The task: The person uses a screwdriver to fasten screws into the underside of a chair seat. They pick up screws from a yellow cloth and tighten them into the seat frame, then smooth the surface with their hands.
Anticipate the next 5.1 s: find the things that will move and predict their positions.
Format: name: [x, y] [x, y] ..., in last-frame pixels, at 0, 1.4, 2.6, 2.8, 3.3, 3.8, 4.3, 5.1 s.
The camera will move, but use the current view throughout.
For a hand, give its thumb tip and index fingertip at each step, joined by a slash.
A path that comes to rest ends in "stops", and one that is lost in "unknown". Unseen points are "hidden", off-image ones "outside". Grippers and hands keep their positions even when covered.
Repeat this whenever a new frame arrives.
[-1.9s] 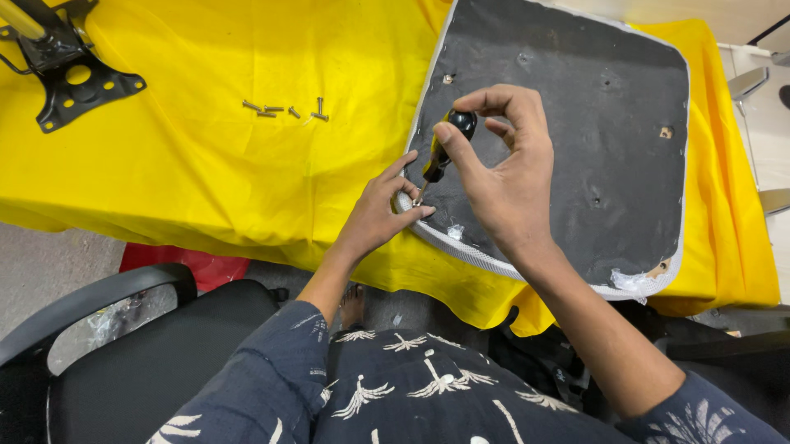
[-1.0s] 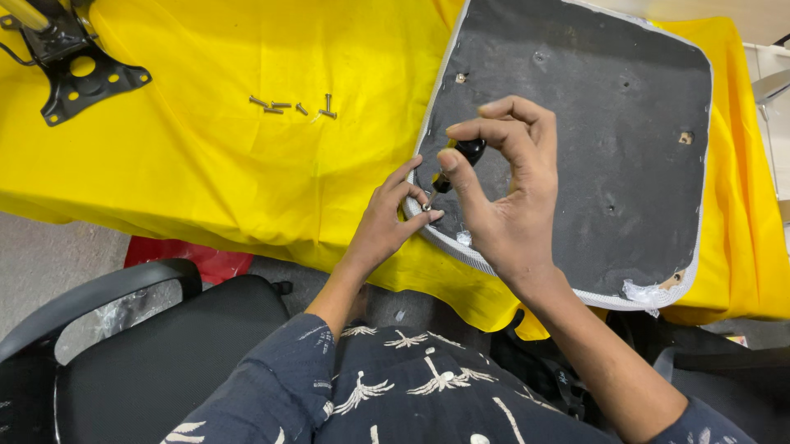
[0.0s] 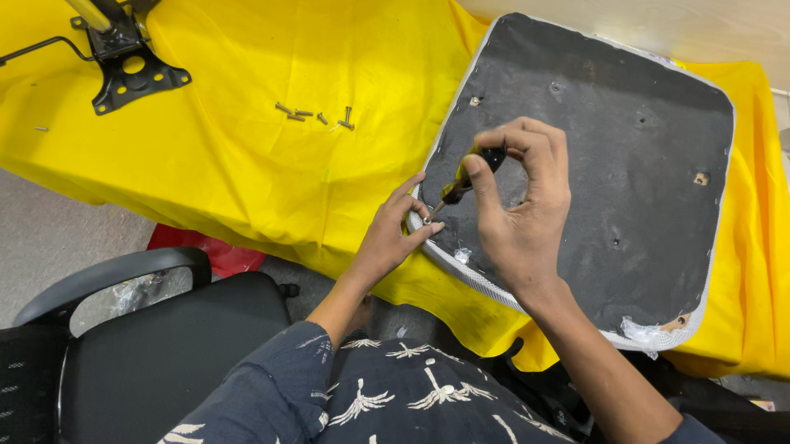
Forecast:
black and yellow screwdriver: [463, 180] [455, 172] [449, 183] [453, 185] [445, 172] [437, 172] [433, 154] [429, 188]
right hand: [467, 153]/[482, 136] [470, 147]/[470, 121] [456, 174]/[473, 150] [449, 163]/[481, 136] [472, 161]/[461, 141] [443, 157]/[453, 133] [443, 143]/[446, 110] [423, 176]/[436, 157]

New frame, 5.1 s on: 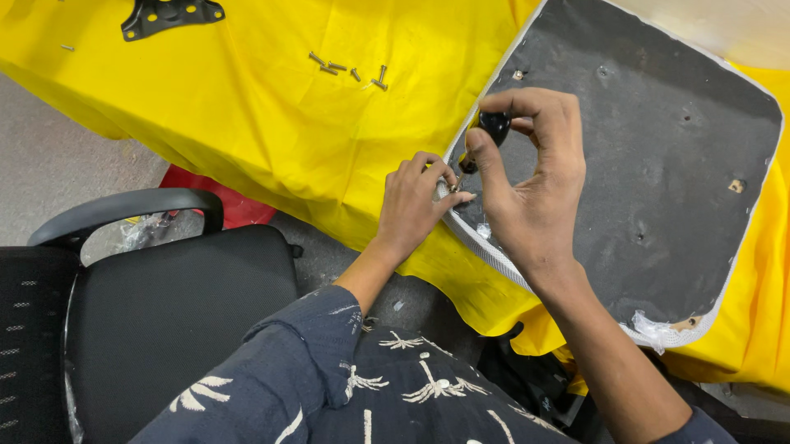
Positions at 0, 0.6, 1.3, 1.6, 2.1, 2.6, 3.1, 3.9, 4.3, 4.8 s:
black and yellow screwdriver: [478, 144] [485, 149] [494, 151] [491, 147] [499, 143] [493, 150] [496, 146] [501, 153] [509, 151] [510, 121]
right hand: [473, 131]/[491, 110] [496, 143]/[507, 118] [495, 119]/[517, 108] [492, 115]/[512, 108] [505, 114]/[531, 91] [491, 116]/[518, 102] [494, 128]/[513, 99] [498, 143]/[521, 119] [507, 137]/[534, 112] [518, 99]/[541, 79]

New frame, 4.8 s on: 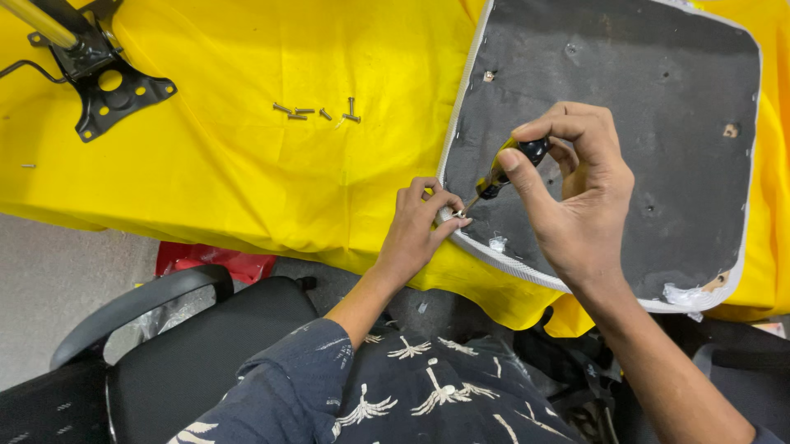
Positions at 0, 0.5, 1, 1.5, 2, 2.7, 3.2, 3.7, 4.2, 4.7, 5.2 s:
black and yellow screwdriver: [501, 173] [504, 157] [481, 154] [485, 151] [486, 172] [484, 176] [479, 178] [487, 161] [494, 144] [476, 130] [474, 110]
small metal screw: [462, 215] [485, 210] [535, 241] [531, 248] [522, 254] [525, 258] [521, 274] [472, 241] [373, 232] [342, 164] [280, 111]
left hand: [465, 227]/[458, 209] [459, 221]/[451, 207] [459, 216]/[440, 213] [453, 221]/[451, 206] [461, 216]/[442, 210] [453, 219]/[448, 207] [455, 222]/[447, 211] [451, 205]/[441, 196] [369, 199]/[363, 193] [335, 164]/[323, 142] [294, 119]/[293, 116]
right hand: [504, 149]/[523, 127] [512, 143]/[548, 91] [482, 156]/[502, 103] [480, 147]/[501, 105] [466, 182]/[486, 137] [468, 183]/[486, 145] [478, 175]/[499, 142] [500, 148]/[517, 100] [545, 131]/[555, 120] [499, 140]/[516, 115] [480, 136]/[500, 110]

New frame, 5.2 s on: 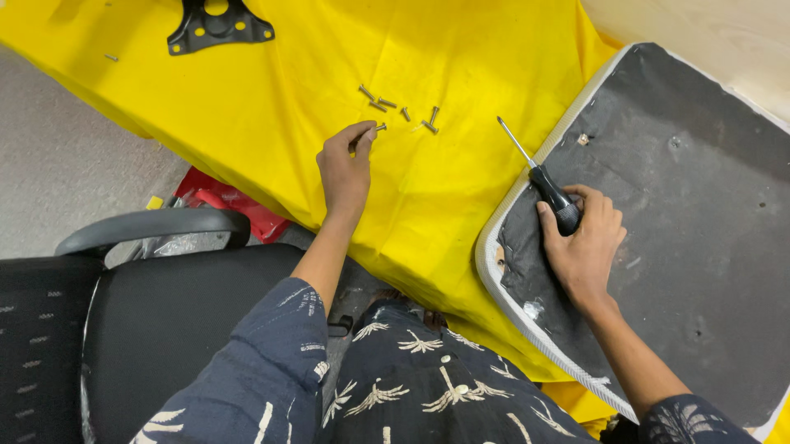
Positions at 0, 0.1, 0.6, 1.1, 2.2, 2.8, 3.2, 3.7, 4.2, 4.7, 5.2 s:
black and yellow screwdriver: [543, 183] [545, 178] [553, 177] [553, 184] [690, 152] [681, 131] [675, 122] [670, 114] [668, 111] [657, 101] [662, 103]
black chair seat with grey trim: [683, 241] [683, 241] [683, 241] [683, 241] [683, 252] [670, 255] stops
small metal screw: [379, 128] [373, 121] [368, 114] [375, 104] [361, 124] stops
left hand: [372, 129]/[370, 124] [367, 127]/[366, 122] [364, 128]/[363, 124] [379, 121]/[379, 114] [574, 172]/[571, 136] [575, 168]/[566, 143] [576, 167]/[569, 147] [576, 167]/[568, 147] [574, 167]/[566, 148] [570, 166]/[565, 144] [569, 163]/[562, 143]
right hand: [540, 209]/[569, 192] [542, 203]/[569, 189] [547, 202]/[575, 198] [544, 208]/[572, 206] [698, 156]/[739, 138] [680, 131]/[732, 96] [669, 122]/[724, 82] [662, 113]/[711, 76] [660, 104]/[701, 83] [640, 102]/[687, 70] [643, 86]/[676, 72]

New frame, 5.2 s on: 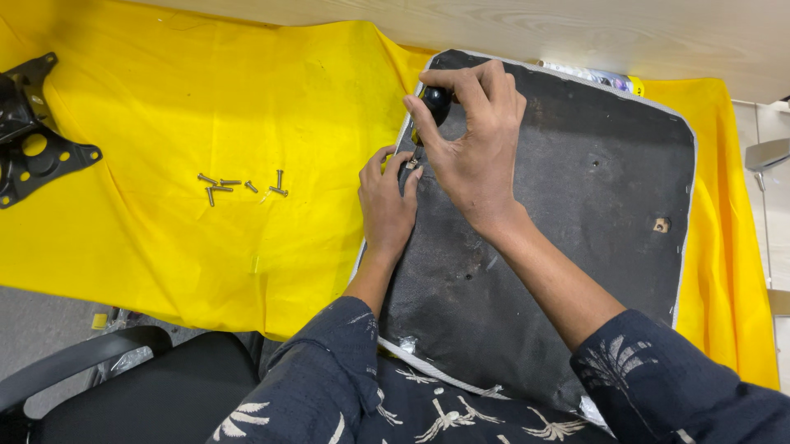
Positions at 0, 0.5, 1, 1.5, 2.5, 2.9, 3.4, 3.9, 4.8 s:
black and yellow screwdriver: [431, 113] [427, 116] [440, 116] [434, 102] [424, 109] [398, 114] [401, 115] [403, 106] [394, 122]
left hand: [419, 173]/[408, 155] [414, 179]/[404, 162] [414, 178]/[405, 162] [415, 172]/[406, 156] [416, 170]/[405, 163] [416, 171]/[407, 161] [414, 173]/[407, 163] [412, 175]/[403, 150] [415, 173]/[394, 147]
right hand: [409, 104]/[427, 84] [407, 100]/[431, 86] [438, 86]/[463, 69] [443, 77]/[448, 45] [427, 77]/[433, 58] [374, 113]/[389, 88] [394, 112]/[397, 88] [380, 94]/[393, 87] [364, 122]/[384, 101]

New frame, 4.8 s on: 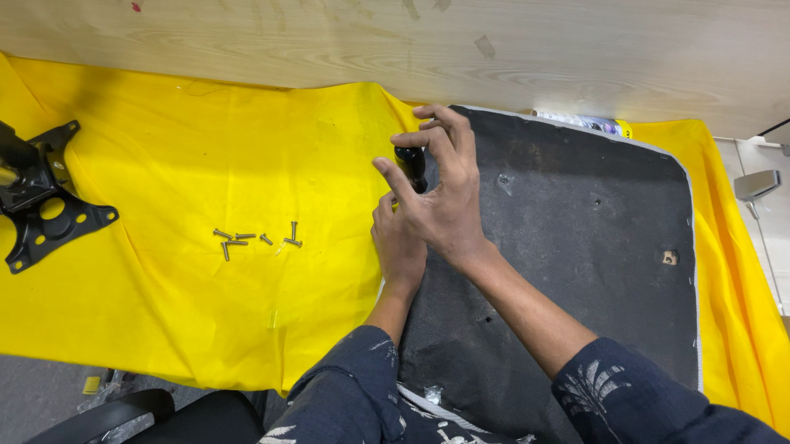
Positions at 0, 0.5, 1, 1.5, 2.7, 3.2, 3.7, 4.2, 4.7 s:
black and yellow screwdriver: [412, 166] [422, 155] [429, 151] [435, 149] [429, 143] [427, 153] [419, 147] stops
left hand: [426, 211]/[405, 187] [424, 213]/[412, 191] [429, 211]/[418, 199] [427, 209]/[419, 202] [428, 208]/[419, 203] [429, 210]/[417, 206] [422, 206]/[421, 193] [423, 209]/[417, 197] [425, 209]/[416, 190]
right hand: [384, 168]/[402, 148] [409, 148]/[407, 136] [407, 138]/[419, 136] [416, 131]/[429, 121] [421, 130]/[433, 109] [405, 138]/[424, 130] [433, 130]/[418, 116] [420, 135]/[415, 120] [416, 139]/[415, 122]

